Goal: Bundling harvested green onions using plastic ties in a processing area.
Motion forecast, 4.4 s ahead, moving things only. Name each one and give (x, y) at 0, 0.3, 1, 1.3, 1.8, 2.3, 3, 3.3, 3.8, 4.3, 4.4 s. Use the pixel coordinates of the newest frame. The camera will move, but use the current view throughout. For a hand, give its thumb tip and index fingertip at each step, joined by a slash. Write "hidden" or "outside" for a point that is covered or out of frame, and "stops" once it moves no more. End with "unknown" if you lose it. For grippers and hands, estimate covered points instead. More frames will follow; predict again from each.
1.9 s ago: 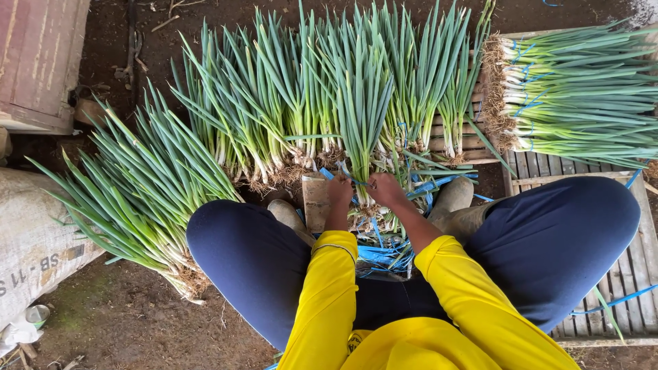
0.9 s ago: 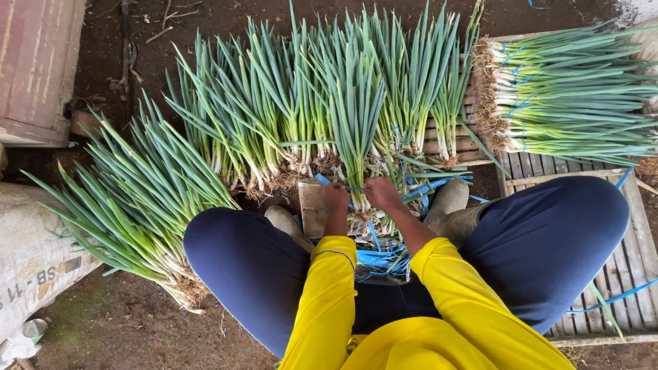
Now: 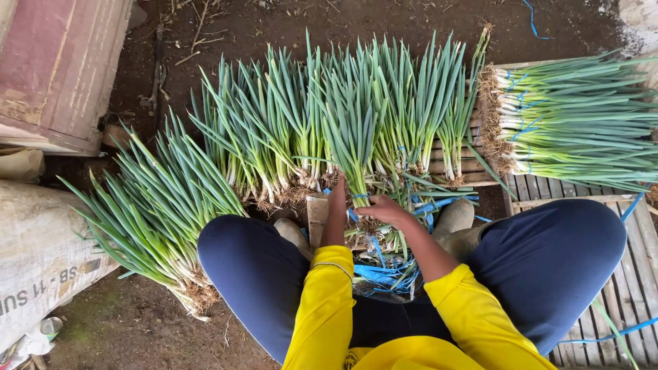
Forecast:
bunch of green onions with blue tie: (354, 149) (341, 152) (364, 150) (375, 146) (378, 155) (380, 155) (385, 157) (389, 159) (384, 161) (391, 160) (390, 161)
left hand: (342, 173)/(346, 185) (350, 169)/(334, 169) (375, 183)/(341, 155) (375, 190)/(361, 168) (377, 193)/(363, 175) (380, 192)/(365, 175) (390, 188)/(376, 174) (392, 192)/(381, 177) (387, 198)/(370, 165) (387, 201)/(372, 169) (387, 201)/(373, 170)
right hand: (351, 208)/(371, 200) (362, 229)/(377, 206) (411, 121)/(409, 118) (411, 118)/(406, 112) (412, 129)/(409, 124) (418, 127)/(412, 125) (423, 98)/(424, 101) (416, 122)/(413, 110) (463, 73)/(450, 70) (467, 97)/(458, 87) (463, 94)/(459, 85)

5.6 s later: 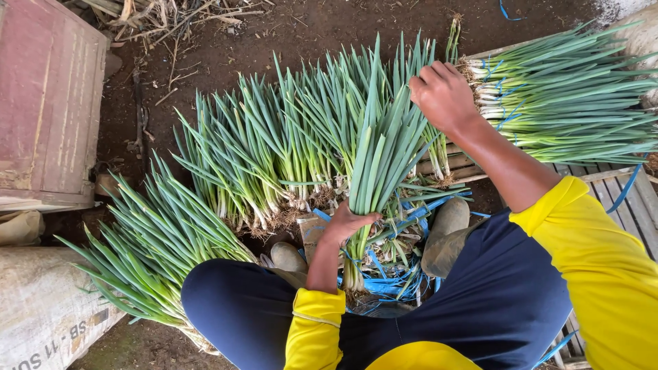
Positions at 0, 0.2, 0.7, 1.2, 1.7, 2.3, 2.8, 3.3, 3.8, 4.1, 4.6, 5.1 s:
bunch of green onions with blue tie: (372, 185) (372, 185) (354, 174) (354, 164) (360, 169) (373, 181) (371, 182) (362, 178) (365, 186) (369, 186) stops
left hand: (382, 216)/(360, 198) (382, 215)/(350, 197) (374, 205)/(362, 190) (376, 198)/(341, 168) (371, 210)/(340, 175) (381, 236)/(367, 190) (373, 228)/(361, 192) (372, 214)/(353, 189) (375, 216)/(354, 182) (376, 220)/(353, 185) (380, 219)/(348, 188) (380, 221)/(360, 190)
right hand: (414, 92)/(419, 86) (424, 86)/(422, 86) (442, 62)/(441, 61) (342, 197)/(366, 176) (375, 199)/(370, 176) (384, 219)/(378, 188) (388, 207)/(384, 172) (380, 189)/(388, 175) (413, 121)/(401, 120) (423, 129)/(405, 123) (410, 116)/(408, 113) (425, 86)/(425, 92)

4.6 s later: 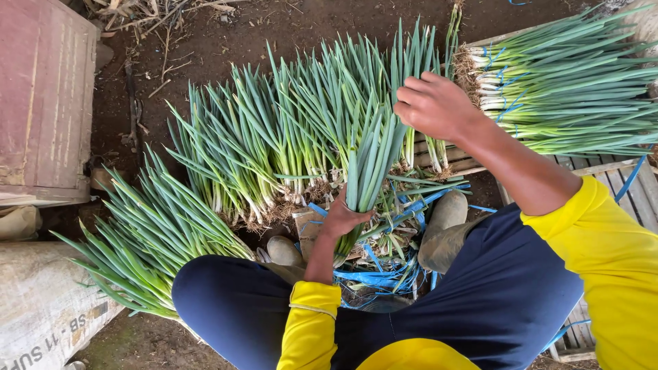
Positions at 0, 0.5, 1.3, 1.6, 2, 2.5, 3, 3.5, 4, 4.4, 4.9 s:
bunch of green onions with blue tie: (365, 185) (364, 187) (376, 189) (380, 190) (380, 190) (381, 191) (380, 191) (363, 189) (361, 189) (364, 189) (367, 196)
left hand: (376, 215)/(344, 184) (376, 218)/(356, 185) (377, 225)/(363, 192) (377, 230)/(369, 197) (377, 231)/(365, 189) (377, 230)/(361, 192) (379, 231)/(365, 196) (375, 224)/(364, 195) (372, 218)/(338, 198) (373, 221)/(338, 200) (371, 228)/(362, 207)
right hand: (406, 111)/(404, 107) (421, 79)/(422, 86) (406, 133)/(405, 126) (407, 129)/(408, 124) (415, 97)/(417, 85) (420, 123)/(411, 115) (409, 101)/(412, 103) (442, 43)/(444, 38) (429, 80)/(422, 69) (445, 88)/(420, 81) (412, 72)/(413, 72)

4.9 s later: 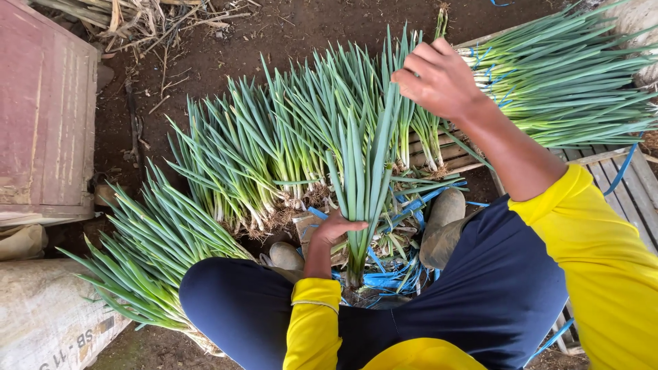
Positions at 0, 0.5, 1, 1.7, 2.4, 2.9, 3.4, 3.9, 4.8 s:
bunch of green onions with blue tie: (362, 195) (358, 193) (339, 169) (306, 161) (320, 158) (311, 155) (315, 156) (322, 162) (357, 170)
left hand: (369, 226)/(359, 208) (365, 220)/(336, 204) (357, 198)/(328, 190) (277, 168)/(300, 155) (307, 176)/(309, 177) (317, 180)/(292, 170) (321, 174)/(294, 171) (344, 188)/(306, 169) (361, 207)/(339, 174)
right hand: (397, 73)/(398, 73) (411, 59)/(405, 68) (434, 58)/(427, 65) (338, 228)/(355, 193) (350, 201)/(340, 206) (347, 193)/(349, 193) (336, 228)/(358, 199) (352, 180)/(356, 188) (367, 140)/(364, 139)

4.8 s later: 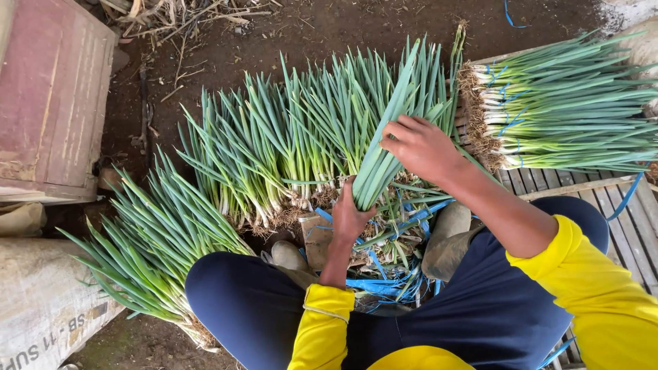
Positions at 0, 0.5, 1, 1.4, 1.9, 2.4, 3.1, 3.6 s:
bunch of green onions with blue tie: (374, 175) (380, 176) (382, 180) (360, 172) (380, 179) (383, 182) (386, 182) (334, 172)
left hand: (373, 212)/(354, 178) (379, 215)/(361, 179) (381, 219)/(363, 186) (373, 207)/(347, 179) (381, 218)/(361, 181) (379, 223)/(362, 184) (386, 218)/(375, 187) (362, 193)/(319, 187)
right hand: (389, 145)/(385, 144) (387, 134)/(389, 141) (413, 100)/(415, 103) (444, 88)/(444, 96) (432, 116)/(422, 104) (440, 127)/(434, 123) (427, 119)/(425, 114) (452, 140)/(452, 143)

